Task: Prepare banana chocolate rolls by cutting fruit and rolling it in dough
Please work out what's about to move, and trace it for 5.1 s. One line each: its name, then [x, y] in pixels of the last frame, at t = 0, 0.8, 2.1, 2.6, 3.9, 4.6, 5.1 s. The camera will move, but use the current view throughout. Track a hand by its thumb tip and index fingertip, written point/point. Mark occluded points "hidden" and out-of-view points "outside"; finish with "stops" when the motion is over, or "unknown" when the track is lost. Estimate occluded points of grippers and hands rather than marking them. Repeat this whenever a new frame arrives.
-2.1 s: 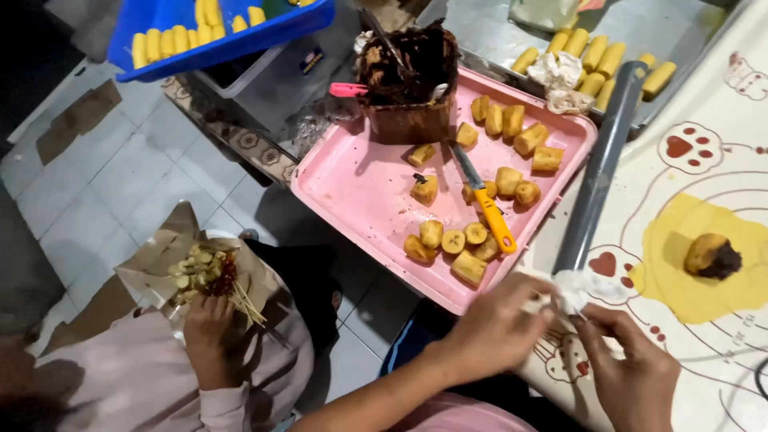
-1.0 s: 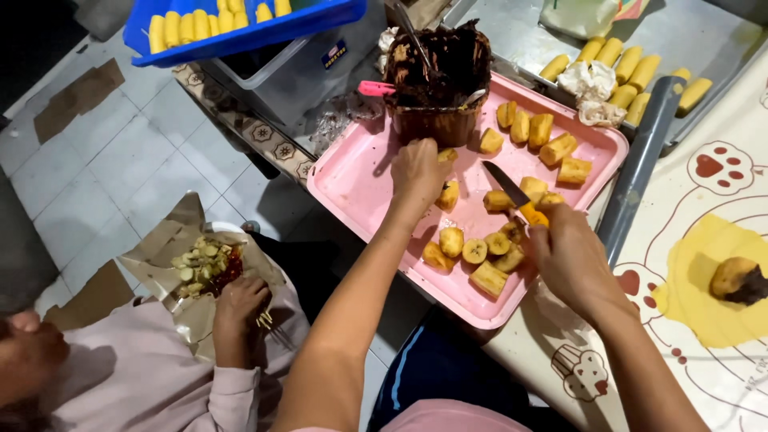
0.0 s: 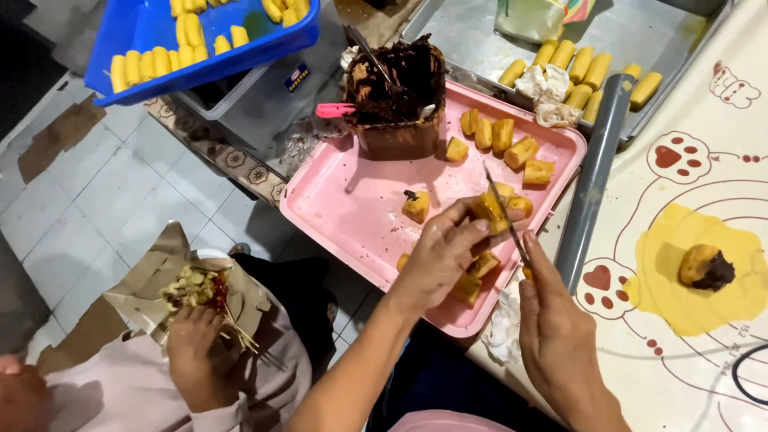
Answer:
knife with yellow-orange handle: [515, 236] [488, 238] [475, 243] [509, 214] [494, 209] stops
banana piece: [490, 212] [478, 220] [450, 224] [449, 232] [749, 266] [703, 271] [716, 274]
halved banana piece: hidden hidden hidden [432, 235] hidden [466, 176] [466, 176]
left hand: [488, 227]/[493, 205] [486, 244]/[497, 219] [458, 225]/[469, 212] [454, 232]/[458, 230] [463, 191]/[470, 170] [573, 237]/[590, 215] [696, 281]/[713, 259]
right hand: [526, 288]/[528, 241] [505, 292]/[515, 246] [499, 278]/[482, 243] [507, 247]/[523, 218] [759, 281]/outside [715, 285]/[725, 268] [734, 292]/[750, 275]

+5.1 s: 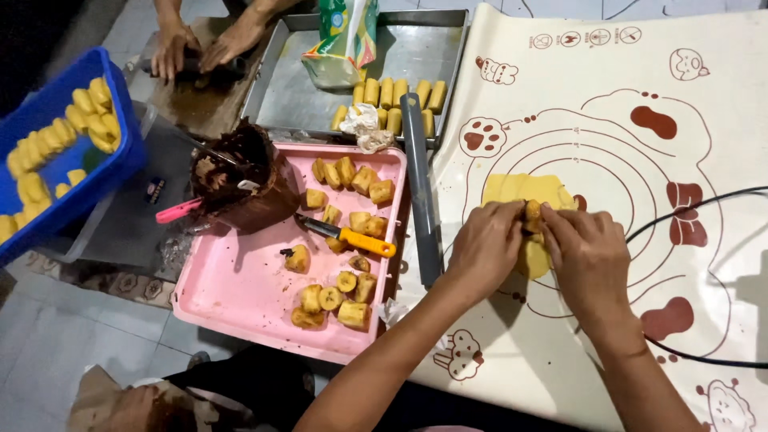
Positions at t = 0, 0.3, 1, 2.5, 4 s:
knife with yellow-orange handle: [344, 236] [344, 236] [344, 236] [333, 229] [475, 340]
crumpled white tissue: [397, 312] [405, 306] [422, 292] [438, 350] [443, 333]
left hand: [513, 229]/[519, 207] [416, 295]/[425, 254] [436, 322]/[433, 324] [437, 353]/[426, 338] [411, 329]/[421, 289]
right hand: [545, 225]/[547, 208] [442, 352]/[425, 323] [446, 344]/[426, 304] [357, 246]/[358, 226] [489, 373]/[481, 344]

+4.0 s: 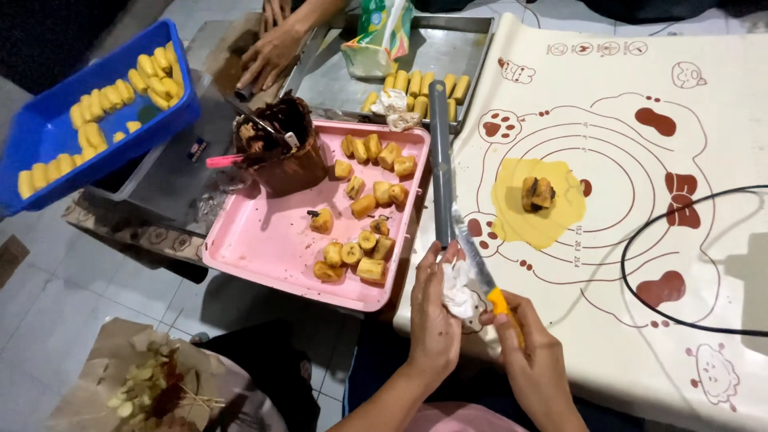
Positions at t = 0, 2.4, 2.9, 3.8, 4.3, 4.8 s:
knife with yellow-orange handle: [490, 288] hidden [654, 144] [551, 141] stops
crumpled white tissue: [458, 289] hidden hidden [416, 252] stops
left hand: [434, 270]/[443, 242] [458, 252]/[458, 237] [477, 252]/[474, 237] [491, 195]/[496, 180] [495, 193]/[495, 180] [498, 185]/[480, 169]

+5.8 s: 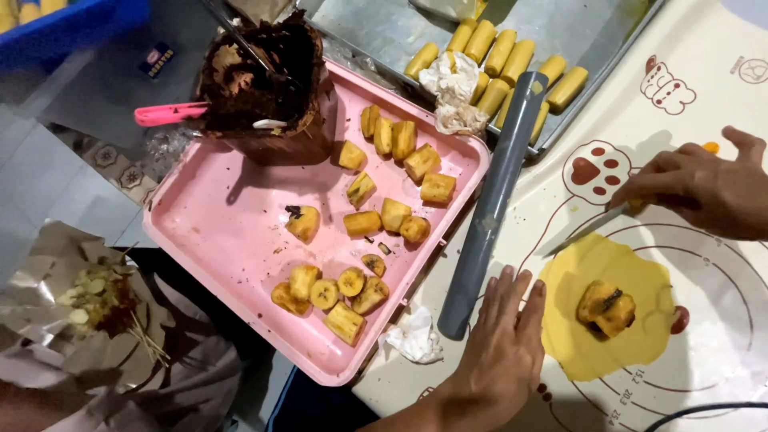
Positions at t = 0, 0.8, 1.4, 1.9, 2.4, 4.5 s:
knife with yellow-orange handle: [628, 205] [603, 200] [620, 226] [644, 225] [590, 232] hidden
left hand: [540, 336]/[539, 285] [542, 316]/[539, 283] [547, 316]/[540, 271] [561, 292]/[548, 283] [561, 315]/[522, 289] [552, 310]/[534, 316]
right hand: [647, 206]/[623, 200] [626, 202]/[601, 197] [651, 215]/[626, 220] [674, 210]/[655, 219] [623, 222]/[602, 230] unknown

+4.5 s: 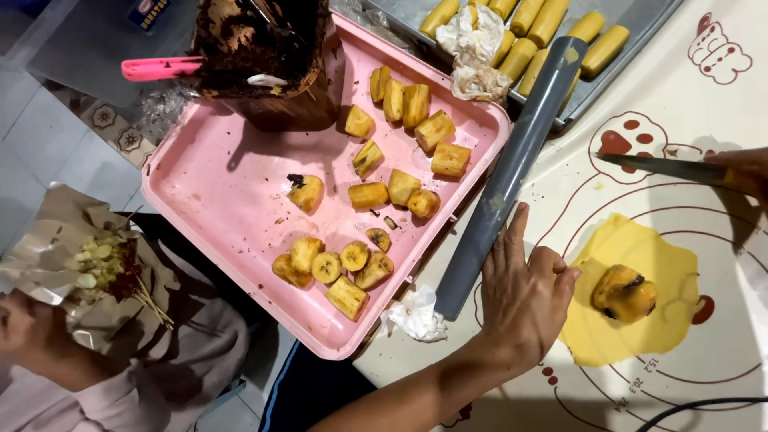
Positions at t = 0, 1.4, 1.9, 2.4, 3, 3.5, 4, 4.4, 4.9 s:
flat yellow dough sheet: [628, 290] [624, 301] [628, 299] [638, 300] [647, 294] [644, 299] [637, 297] [632, 301] [633, 306]
left hand: [577, 275]/[556, 280] [572, 280]/[565, 276] [570, 291]/[568, 288] [575, 308]/[592, 294] [626, 306]/[614, 291] [640, 315]/[620, 310] [584, 315]/[581, 291] [584, 312]/[580, 299] [557, 312]/[550, 300]

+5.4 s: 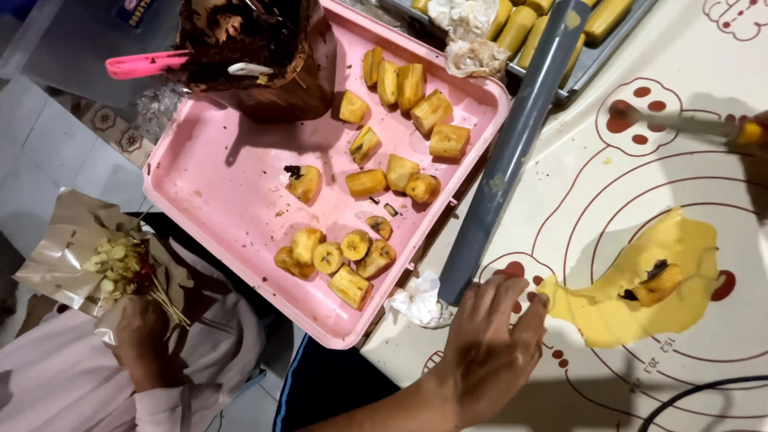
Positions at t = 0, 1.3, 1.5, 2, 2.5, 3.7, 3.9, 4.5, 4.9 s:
knife with yellow-orange handle: [726, 130] [654, 230] [694, 235] outside outside outside outside outside outside
flat yellow dough sheet: [642, 283] [639, 294] [642, 289] [646, 297] [644, 293] [662, 281] [675, 288] [662, 304] [662, 304]
left hand: [547, 324]/[540, 292] [571, 306]/[556, 288] [571, 302]/[563, 292] [575, 303]/[570, 297] [575, 306]/[577, 302] [632, 312]/[661, 258] [650, 323]/[691, 263] [710, 233]/[745, 177] [713, 232]/[743, 145]
right hand: [709, 135]/[696, 128] [692, 242]/[655, 234] [724, 249]/[695, 237] outside outside outside outside outside outside

